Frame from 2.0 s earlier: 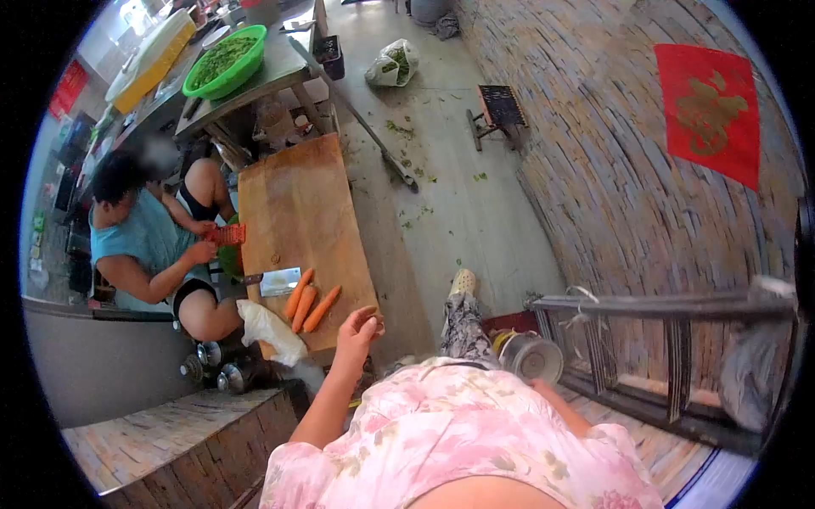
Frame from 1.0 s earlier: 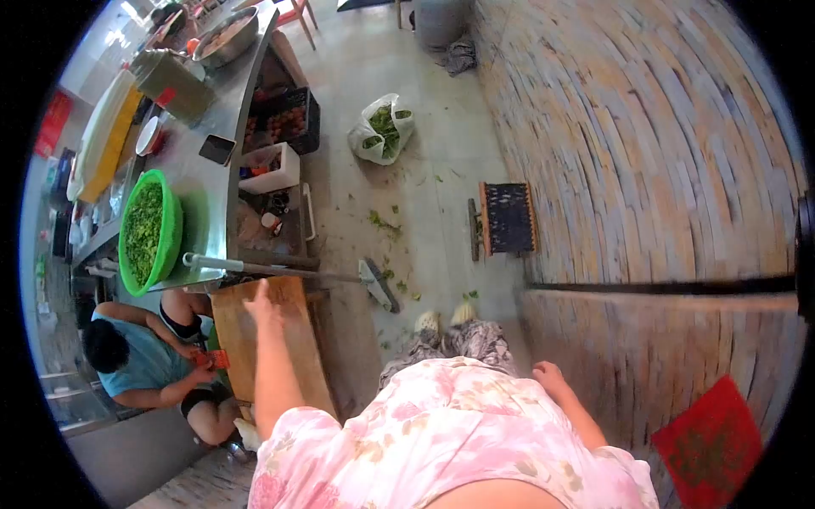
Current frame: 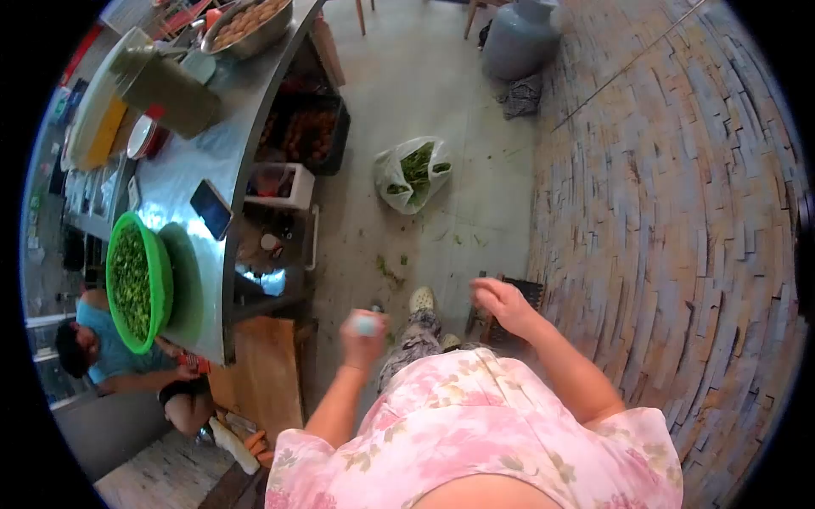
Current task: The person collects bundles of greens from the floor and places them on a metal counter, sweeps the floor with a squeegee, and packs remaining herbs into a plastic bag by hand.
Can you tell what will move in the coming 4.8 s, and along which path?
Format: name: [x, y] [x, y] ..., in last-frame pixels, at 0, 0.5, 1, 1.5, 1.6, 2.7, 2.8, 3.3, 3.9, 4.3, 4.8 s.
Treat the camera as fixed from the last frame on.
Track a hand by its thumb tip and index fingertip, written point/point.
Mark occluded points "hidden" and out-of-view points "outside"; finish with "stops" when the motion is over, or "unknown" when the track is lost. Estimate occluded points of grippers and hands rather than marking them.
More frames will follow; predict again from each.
long-handled squeegee broom: [369, 321] [478, 259] [554, 130] [499, 94] [505, 107] [443, 322] [447, 321] [535, 241] [450, 349] [457, 329] [519, 267]
bunch of leafy green scraps: [388, 271] [388, 271] [388, 271] [388, 271] [388, 271] [379, 297] [376, 301] [380, 305] [362, 309] [386, 294] [386, 294]
left hand: [378, 326]/[376, 323] [588, 291]/[593, 268] [373, 315]/[363, 323] [417, 379]/[418, 389] [411, 379]/[413, 388] [319, 413]/[325, 416] [322, 418]/[327, 421] [324, 439]/[328, 440] [331, 394]/[334, 396] [315, 390]/[318, 391] [357, 439]/[362, 438]
right hand: [480, 296]/[474, 289] [607, 284]/[593, 246] [641, 121]/[634, 115] [553, 99]/[544, 94] [561, 117]/[554, 112] [512, 414]/[510, 386] [520, 419]/[517, 391] [552, 315]/[553, 294] [495, 437]/[501, 412] [506, 438]/[513, 413] [583, 349]/[578, 321]

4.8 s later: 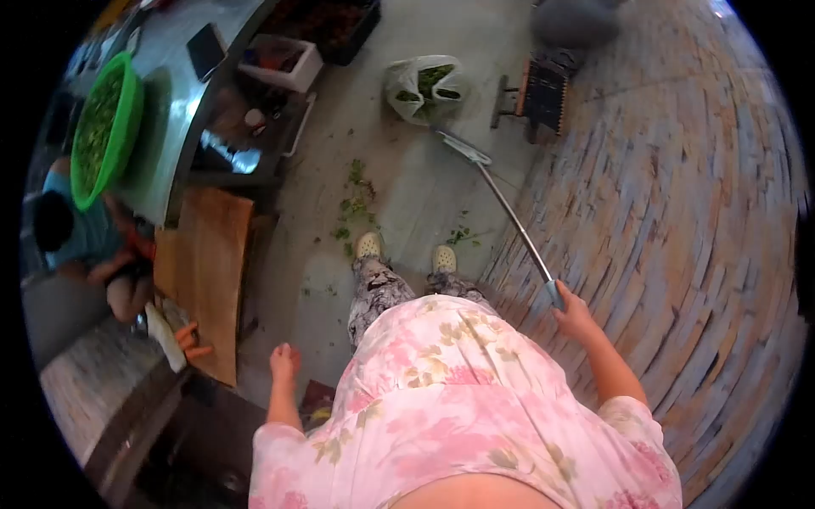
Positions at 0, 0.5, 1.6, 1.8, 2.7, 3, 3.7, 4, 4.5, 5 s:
long-handled squeegee broom: [507, 210] [521, 211] [367, 218] [357, 165] [333, 183] [382, 224] [382, 350] [410, 368] [385, 292] [355, 280]
bunch of leafy green scraps: [354, 204] [354, 204] [354, 204] [354, 204] [354, 204] [348, 242] [353, 245] [353, 245] [353, 245] [337, 230]
left hand: [287, 346]/[292, 346] [391, 403]/[389, 401] [415, 433]/[418, 430] [445, 428]/[448, 426] [486, 439]/[482, 439] [491, 429]/[491, 428] [494, 410]/[493, 410] [502, 426]/[498, 428] [502, 428]/[500, 429] [504, 423]/[506, 421]
right hand: [558, 311]/[561, 280] [565, 283]/[562, 259] [441, 254]/[428, 224] [427, 178]/[411, 162] [386, 178]/[372, 168] [448, 208]/[425, 201] [435, 325]/[423, 320] [435, 340]/[431, 339] [405, 260]/[405, 258] [401, 268]/[392, 253]

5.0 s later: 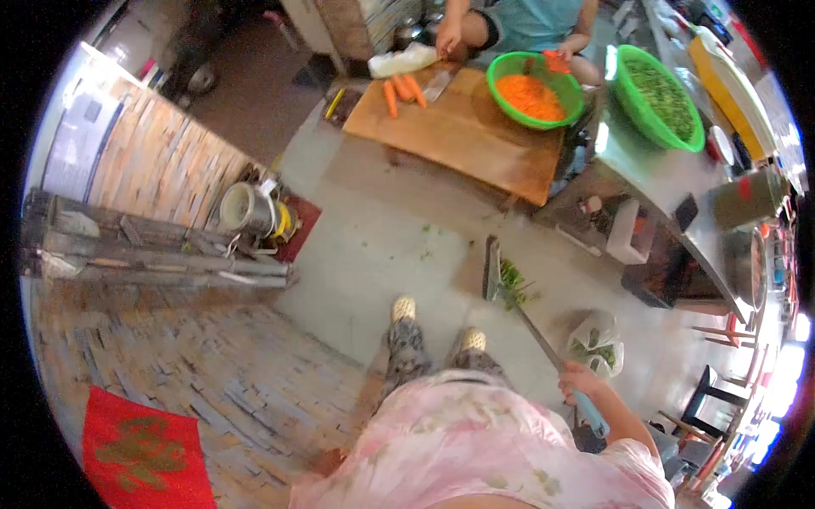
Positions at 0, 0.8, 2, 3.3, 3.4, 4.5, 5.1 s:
long-handled squeegee broom: [535, 332] [377, 257] [461, 236] [406, 359] [430, 345] [316, 291] [491, 323]
left hand: [341, 456]/[339, 456] [308, 402]/[309, 403] [305, 405]/[304, 404] [357, 455]/[354, 454] [355, 459]/[353, 458] [304, 433]/[304, 433] [306, 370]/[304, 368]
right hand: [558, 376]/[556, 364] [402, 278]/[400, 279] [483, 264]/[481, 269] [441, 372]/[434, 368] [472, 360]/[467, 357] [346, 315]/[345, 314] [500, 373]/[501, 360]

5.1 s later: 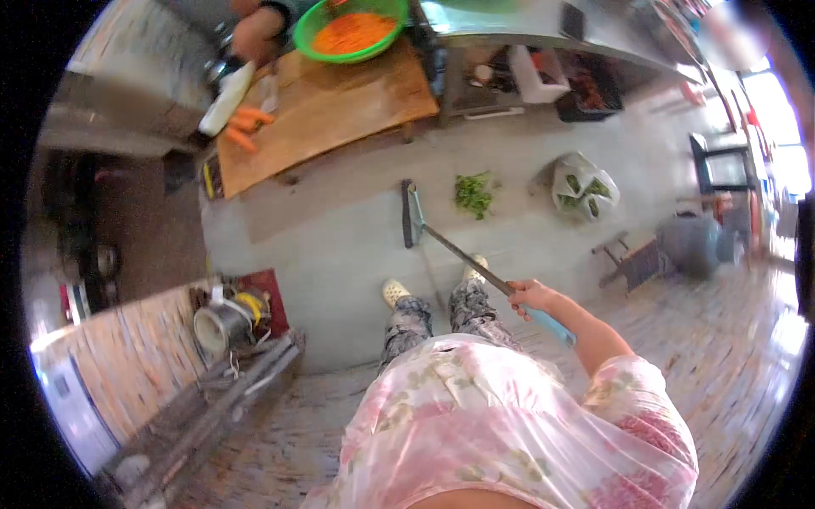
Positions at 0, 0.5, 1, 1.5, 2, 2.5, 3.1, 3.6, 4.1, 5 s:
long-handled squeegee broom: [471, 262] [581, 285] [619, 317] [628, 299] [620, 287] [624, 288] [597, 267] [614, 232] [598, 211] [550, 198]
white plastic bag of greens: [583, 187] [583, 187] [583, 187] [583, 187] [584, 185] [604, 182] [478, 202] [381, 264] [416, 269] [359, 285]
bunch of leafy green scraps: [474, 193] [531, 185] [475, 192] stops
left hand: [365, 415]/[363, 414] [379, 363]/[375, 362] [420, 212]/[418, 216] [561, 194]/[555, 193] [584, 193]/[580, 192] [599, 162]/[600, 167] [450, 210]/[454, 216] [293, 314]/[305, 314] [321, 351]/[334, 351] [305, 366]/[317, 364]
right hand: [513, 301]/[506, 285] [613, 350]/[608, 329] [623, 368]/[620, 360] [636, 334]/[632, 333] [637, 326]/[634, 327] [631, 316]/[629, 318] [590, 293]/[589, 289] [623, 272]/[622, 261] [587, 249]/[594, 237] [552, 242]/[555, 233]

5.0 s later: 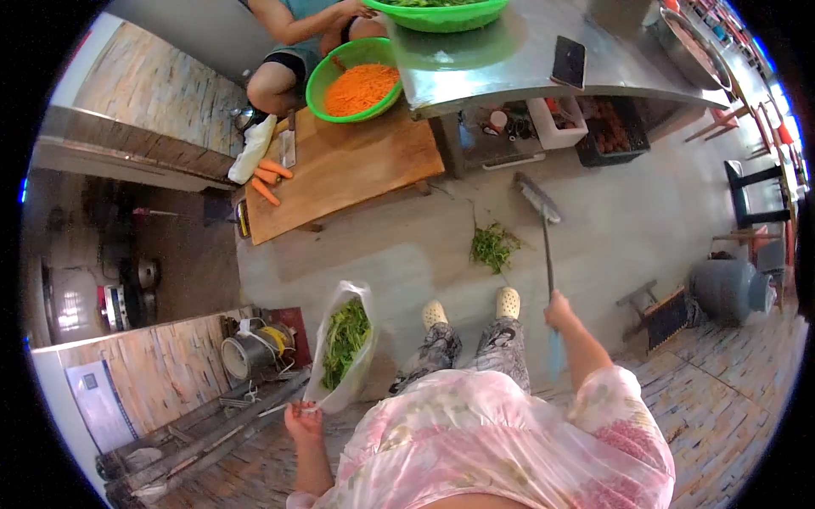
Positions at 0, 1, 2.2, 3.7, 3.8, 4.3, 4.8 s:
long-handled squeegee broom: [549, 261] [484, 276] [486, 326] [584, 343] [585, 341] [558, 329] [519, 287]
white plastic bag of greens: [343, 344] [361, 380] [348, 372] [385, 316] [389, 306] [402, 258] [401, 246]
left hand: [287, 405]/[298, 405] [314, 429]/[321, 428] [314, 409]/[323, 409] [326, 345]/[333, 345] [329, 331]/[337, 332] [345, 269]/[358, 270] [352, 260]/[362, 255]
right hand: [548, 309]/[552, 298] [534, 320]/[530, 299] [507, 345]/[508, 344] [608, 405]/[612, 386] [614, 410]/[618, 390] [574, 393]/[584, 374] [502, 267]/[516, 258]

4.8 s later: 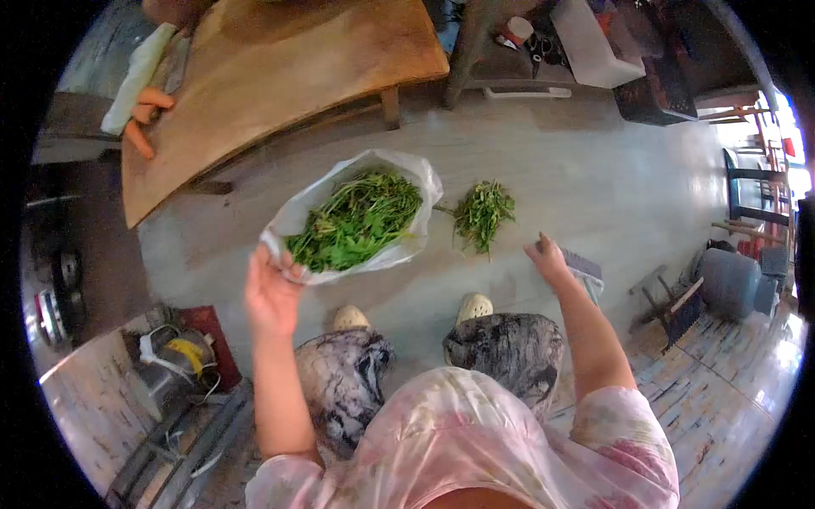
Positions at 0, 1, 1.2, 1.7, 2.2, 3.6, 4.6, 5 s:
white plastic bag of greens: [357, 216] [377, 219] [377, 223] [358, 256] [334, 265] [372, 222] [347, 247] [332, 263]
bunch of leafy green scraps: [483, 213] [471, 212] [473, 215] [527, 199] [354, 246] [483, 209] [502, 201] [354, 258]
left hand: [247, 260]/[270, 245] [269, 272]/[271, 241] [269, 280]/[276, 245] [265, 304]/[279, 258] [249, 306]/[266, 262] [271, 266]/[276, 234] [261, 280]/[276, 243] [253, 284]/[265, 252]
right hand: [526, 249]/[542, 234] [463, 216]/[465, 202] [473, 211]/[473, 199] [526, 207]/[527, 175] [369, 234]/[347, 209] [489, 224]/[507, 204] [503, 203]/[505, 193] [381, 261]/[366, 245]

